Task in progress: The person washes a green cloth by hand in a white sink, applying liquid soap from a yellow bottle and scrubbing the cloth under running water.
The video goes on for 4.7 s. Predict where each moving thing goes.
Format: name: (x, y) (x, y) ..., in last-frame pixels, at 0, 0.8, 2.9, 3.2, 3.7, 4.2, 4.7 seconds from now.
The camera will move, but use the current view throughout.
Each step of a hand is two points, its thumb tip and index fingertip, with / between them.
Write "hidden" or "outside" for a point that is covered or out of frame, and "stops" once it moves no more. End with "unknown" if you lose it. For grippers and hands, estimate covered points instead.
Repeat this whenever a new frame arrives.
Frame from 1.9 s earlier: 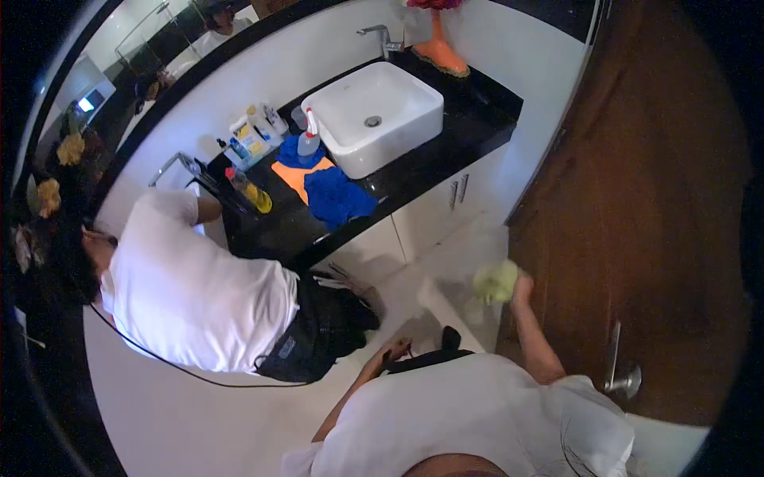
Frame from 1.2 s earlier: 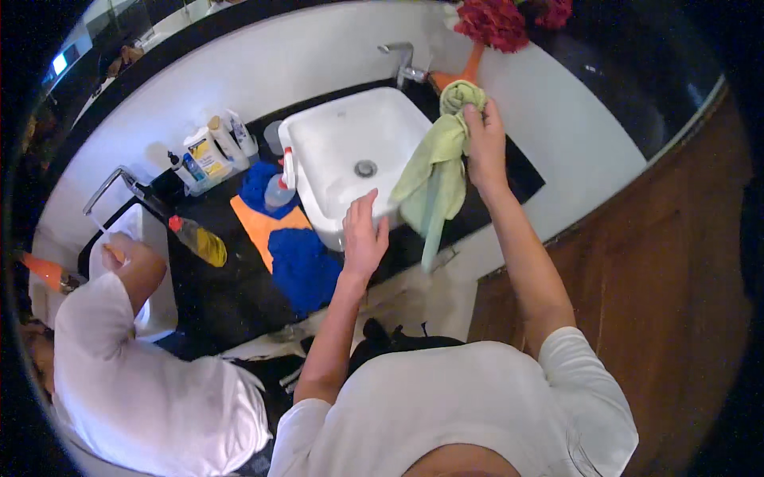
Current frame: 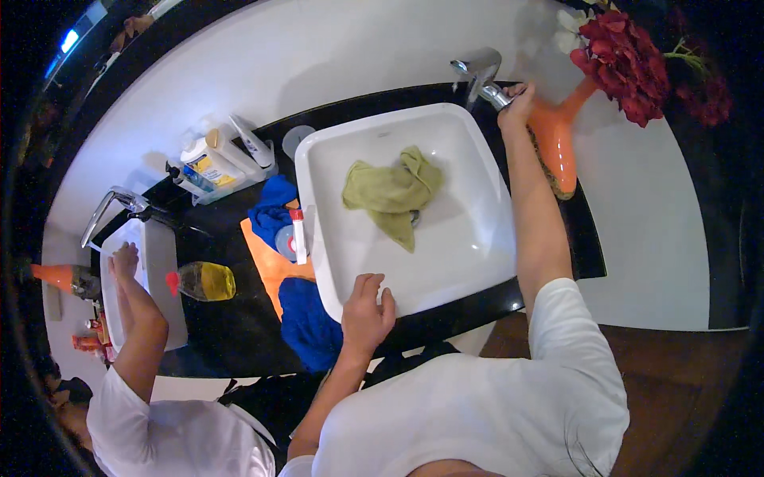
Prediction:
right hand: (529, 83)/(519, 90) (527, 89)/(517, 91) (495, 106)/(497, 98) (491, 102)/(492, 99) (525, 71)/(517, 66) (533, 62)/(532, 60) (509, 58)/(508, 60)

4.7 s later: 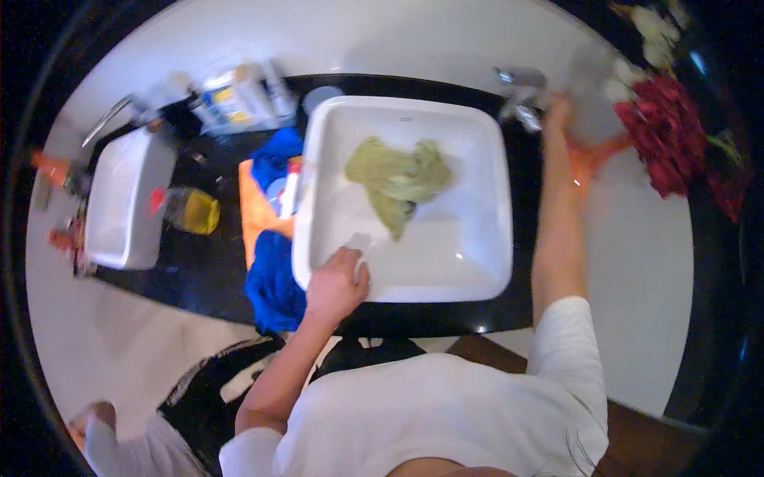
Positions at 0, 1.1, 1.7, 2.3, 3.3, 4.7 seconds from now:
green cloth: (398, 178) (417, 149) (111, 164) (143, 196) (144, 177) (121, 180)
chrome faucet handle: (152, 119) (152, 119) (168, 115) (184, 112) (154, 116) (154, 116)
left hand: (366, 266)/(361, 258) (232, 362)/(229, 353) (210, 383)/(207, 377) (147, 330)/(147, 326) (139, 183)/(140, 183) (122, 167)/(114, 144)
right hand: (562, 99)/(560, 101) (460, 128)/(454, 107) (83, 166)/(95, 155) (181, 93)/(182, 100) (169, 143)/(173, 139) (114, 161)/(120, 149)

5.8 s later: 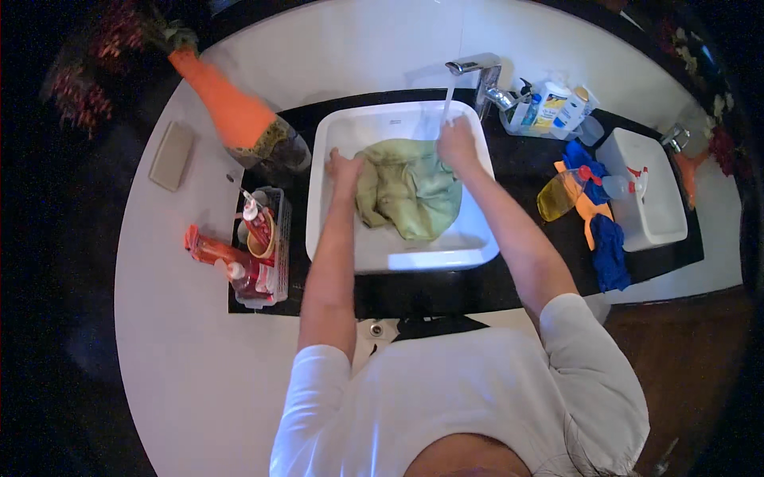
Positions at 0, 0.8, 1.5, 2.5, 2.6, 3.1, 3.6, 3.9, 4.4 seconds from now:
green cloth: (407, 188) (432, 180) (439, 184) (449, 187) (434, 213) (408, 180) (405, 179) (404, 167) (436, 174)
left hand: (364, 157)/(334, 143) (418, 151)/(431, 152) (421, 131)/(439, 134) (441, 147)/(451, 147) (424, 153)/(434, 153) (379, 143)/(376, 147) (390, 133)/(403, 138) (369, 133)/(384, 132) (421, 143)/(430, 139)
right hand: (443, 138)/(445, 122) (389, 160)/(392, 160) (449, 135)/(454, 139) (445, 123)/(451, 136) (419, 140)/(426, 153) (444, 128)/(440, 137) (429, 160)/(434, 146) (433, 152)/(427, 150) (427, 133)/(432, 143)

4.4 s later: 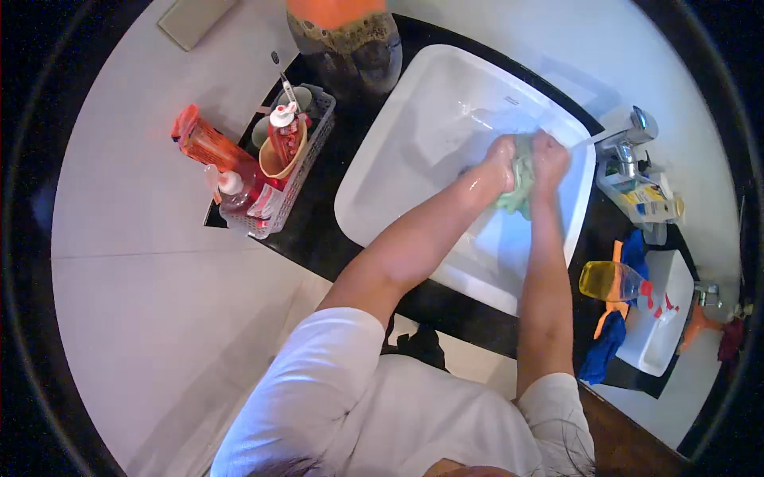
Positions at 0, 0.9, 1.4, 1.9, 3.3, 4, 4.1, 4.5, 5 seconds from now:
green cloth: (518, 179) (506, 138) (512, 179) (502, 145) (478, 192) (490, 139) (506, 149) (498, 169) (580, 202)
left hand: (518, 133)/(530, 135) (474, 87)/(495, 95) (518, 134)/(526, 142) (484, 103)/(503, 113) (496, 136)/(506, 139) (438, 96)/(435, 97) (460, 102)/(453, 93) (465, 176)/(471, 154) (558, 74)/(536, 56)
right hand: (537, 132)/(534, 143) (544, 139)/(530, 127) (526, 137)/(525, 147) (536, 125)/(531, 133) (467, 138)/(472, 152) (545, 126)/(553, 129) (557, 142)/(568, 140) (520, 186)/(524, 179) (650, 119)/(645, 113)

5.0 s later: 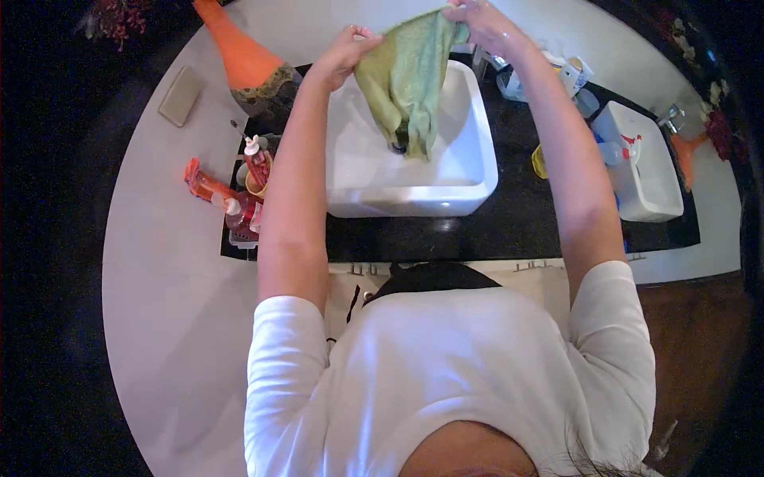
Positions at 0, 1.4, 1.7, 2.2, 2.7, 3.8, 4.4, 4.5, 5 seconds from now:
green cloth: (406, 78) (402, 125) (398, 155) stops
yellow soap bottle with red cap: (541, 161) (541, 161) (541, 161) (556, 154) (549, 153) (518, 145) (478, 93) (469, 88) (401, 75)
left hand: (380, 39)/(368, 40) (352, 69)/(354, 76) (352, 107)/(340, 96) (365, 171)/(362, 156) (479, 106)/(475, 91) (388, 135)/(384, 129) (336, 169)/(329, 163) stops
right hand: (445, 16)/(445, 17) (455, 49)/(457, 52) (453, 92)/(451, 78) (541, 158)/(565, 153) (538, 160)/(552, 155) (542, 165)/(539, 145) (507, 97)/(501, 82) (493, 89)/(490, 73) (429, 74)/(415, 56)

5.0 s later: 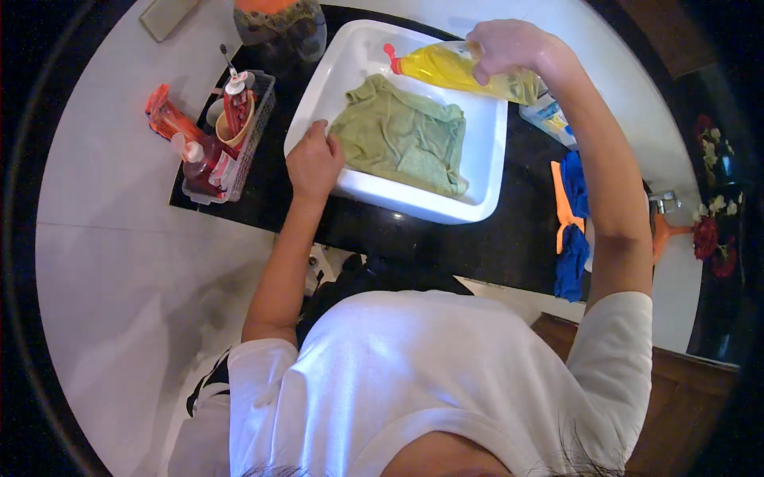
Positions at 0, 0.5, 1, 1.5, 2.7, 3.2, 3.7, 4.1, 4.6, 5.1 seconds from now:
green cloth: (400, 135) (400, 135) (400, 135) (400, 135) (378, 121) (393, 169) (406, 143) (404, 123) (440, 143) (397, 116)
yellow soap bottle with red cap: (463, 69) (498, 142) (520, 149) (566, 157) (572, 194) stops
left hand: (331, 137)/(324, 125) (332, 137)/(325, 126) (327, 142)/(322, 131) (321, 142)/(315, 131) (381, 52)/(394, 60) (410, 98)/(419, 102) (410, 74)/(425, 88) (400, 49)/(425, 67) (444, 95)/(459, 105) (388, 65)/(409, 82)
right hand: (491, 82)/(480, 52) (522, 146)/(519, 119) (534, 177)/(525, 151) (533, 164)/(543, 150) (410, 127)/(414, 105) (400, 88)/(399, 103) (439, 86)/(437, 97) (443, 123)/(445, 119) (450, 89)/(446, 97) (438, 104)/(441, 103)

